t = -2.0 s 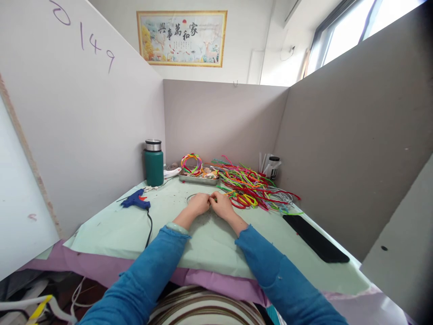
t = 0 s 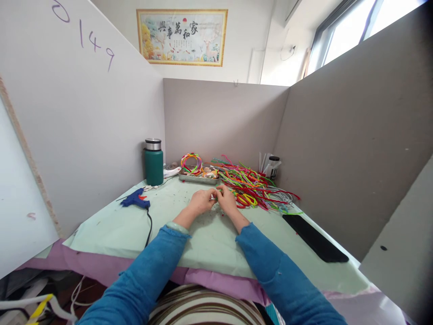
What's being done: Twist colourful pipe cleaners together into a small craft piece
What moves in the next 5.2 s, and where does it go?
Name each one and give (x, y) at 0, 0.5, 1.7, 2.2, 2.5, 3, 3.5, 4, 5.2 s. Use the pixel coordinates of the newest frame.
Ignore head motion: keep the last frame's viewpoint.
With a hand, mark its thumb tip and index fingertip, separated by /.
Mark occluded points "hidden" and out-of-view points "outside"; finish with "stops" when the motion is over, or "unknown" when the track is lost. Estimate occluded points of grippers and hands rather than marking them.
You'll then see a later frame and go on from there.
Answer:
right hand: (217, 191)/(216, 188) (220, 189)/(219, 188) (218, 190)/(216, 191) (217, 190)/(216, 191) (217, 191)/(215, 192) (217, 192)/(215, 193) (217, 192)/(215, 193) (217, 194)/(213, 195) (216, 196)/(212, 197)

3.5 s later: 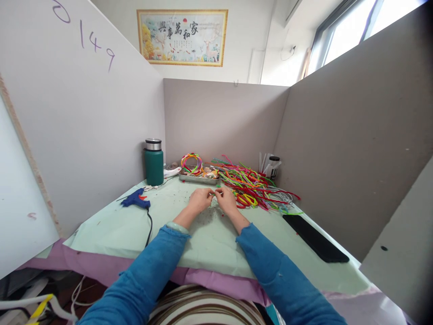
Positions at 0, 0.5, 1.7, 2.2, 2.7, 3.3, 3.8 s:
right hand: (217, 192)/(215, 193) (217, 194)/(213, 195) (216, 196)/(212, 197) (216, 194)/(213, 193) (213, 195)/(212, 196) (211, 202)/(208, 202) (212, 199)/(211, 203)

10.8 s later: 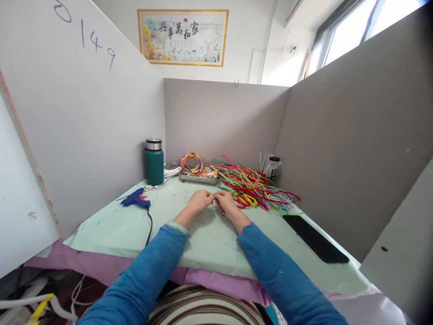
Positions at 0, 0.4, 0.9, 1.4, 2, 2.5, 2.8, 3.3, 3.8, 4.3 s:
left hand: (212, 196)/(210, 203) (213, 194)/(212, 191) (215, 194)/(215, 196) (216, 199)/(215, 199) (214, 199)/(214, 202) (214, 198)/(214, 199) (214, 198)/(214, 198) (214, 198)/(213, 200) (212, 195)/(211, 198) (212, 193)/(211, 196)

